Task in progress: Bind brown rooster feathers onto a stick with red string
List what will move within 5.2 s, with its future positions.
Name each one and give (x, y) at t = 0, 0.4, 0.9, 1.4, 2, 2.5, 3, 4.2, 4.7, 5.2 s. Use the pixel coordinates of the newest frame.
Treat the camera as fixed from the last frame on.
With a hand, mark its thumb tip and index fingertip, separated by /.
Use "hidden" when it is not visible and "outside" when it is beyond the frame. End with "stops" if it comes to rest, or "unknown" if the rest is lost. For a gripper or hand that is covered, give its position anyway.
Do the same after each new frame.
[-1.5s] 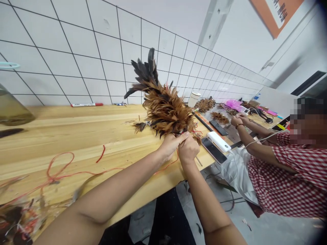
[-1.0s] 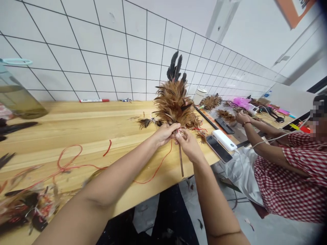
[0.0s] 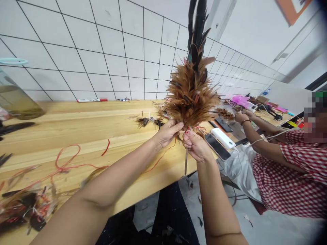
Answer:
brown and black feather duster on a stick: (191, 94) (187, 90) (166, 97) (179, 93) (199, 100) (181, 103) (172, 105) (164, 97) (178, 94) (158, 104)
long red string: (152, 168) (91, 166) (142, 174) (148, 174) (154, 157) (147, 173) (147, 173) (147, 173) (153, 174) (151, 143)
small tuft of feathers: (142, 122) (142, 122) (142, 122) (142, 122) (142, 122) (146, 120) (164, 115) (172, 119) hidden hidden
left hand: (187, 123)/(182, 127) (193, 127)/(184, 128) (182, 125)/(180, 128) (185, 134)/(180, 139) (183, 127)/(176, 134) (145, 117)/(146, 115) (158, 116)/(160, 115) (169, 121)/(171, 116) (180, 131)/(178, 133) (173, 125)/(171, 128)

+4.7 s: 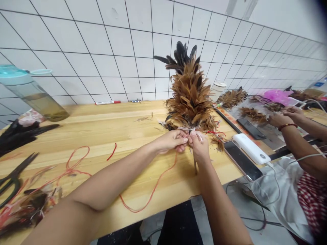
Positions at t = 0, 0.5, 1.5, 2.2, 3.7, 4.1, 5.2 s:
brown and black feather duster on a stick: (189, 94) (165, 106) (242, 82) (163, 61) (196, 94) (177, 99) (190, 90)
long red string: (143, 208) (146, 161) (59, 157) (36, 175) (100, 164) (103, 160) (93, 162)
left hand: (190, 139)/(187, 142) (181, 131)/(179, 134) (138, 114)/(136, 116) (182, 132)/(183, 132) (186, 141)/(186, 149) (191, 139)/(190, 144) (188, 136)/(185, 142)
right hand: (191, 131)/(191, 139) (185, 138)/(184, 140) (226, 153)/(228, 160) (177, 138)/(183, 145) (197, 133)/(195, 143) (191, 137)/(193, 139) (190, 139)/(190, 144)

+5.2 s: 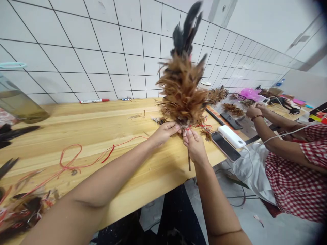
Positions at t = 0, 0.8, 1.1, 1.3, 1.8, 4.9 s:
brown and black feather duster on a stick: (183, 87) (189, 91) (186, 91) (186, 94) (178, 104) (190, 91)
right hand: (185, 129)/(185, 134) (189, 128)/(189, 134) (188, 127)/(187, 133) (187, 129)/(185, 133) (180, 134)/(180, 138) unknown

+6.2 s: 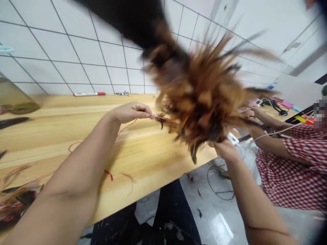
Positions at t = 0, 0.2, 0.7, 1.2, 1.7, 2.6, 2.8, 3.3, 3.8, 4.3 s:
brown and black feather duster on a stick: (199, 92) (234, 65) (189, 79) (180, 76) (160, 92) (176, 84) (173, 83) (150, 93) (166, 92) (178, 95)
long red string: (128, 125) (136, 127) (136, 139) (91, 148) (115, 151) (90, 148) (91, 147) (88, 149) (90, 148) (91, 146)
left hand: (148, 109)/(146, 113) (159, 118)/(158, 120) (165, 121)/(168, 113) (181, 120)/(178, 130) (185, 123)/(182, 125) (181, 125)/(180, 127) (183, 122)/(181, 122) (179, 118)/(178, 118) (175, 127)/(172, 135) (177, 122)/(175, 127)
right hand: (211, 136)/(212, 144) (218, 119)/(216, 128) (198, 116)/(197, 124) (194, 120)/(194, 131) (181, 124)/(181, 127) (178, 128)/(177, 134) (180, 127)/(177, 131) (177, 124)/(175, 126) (176, 130)/(169, 134) (179, 120)/(178, 127)

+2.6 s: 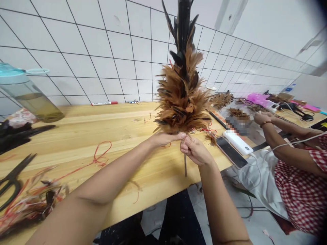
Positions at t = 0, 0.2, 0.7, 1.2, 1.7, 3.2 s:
brown and black feather duster on a stick: (181, 94) (178, 93) (157, 102) (172, 101) (184, 103) (201, 107)
long red string: (101, 155) (102, 154) (100, 155) (101, 154) (102, 153) (155, 141)
left hand: (187, 134)/(186, 135) (188, 131)/(187, 130) (185, 126)/(184, 126) (180, 136)/(178, 143) (183, 130)/(181, 135) (161, 121)/(161, 121)
right hand: (184, 137)/(183, 142) (186, 135)/(184, 139) (183, 132)/(181, 134) (182, 139)/(175, 142) (185, 129)/(184, 135) (198, 130)/(197, 134)

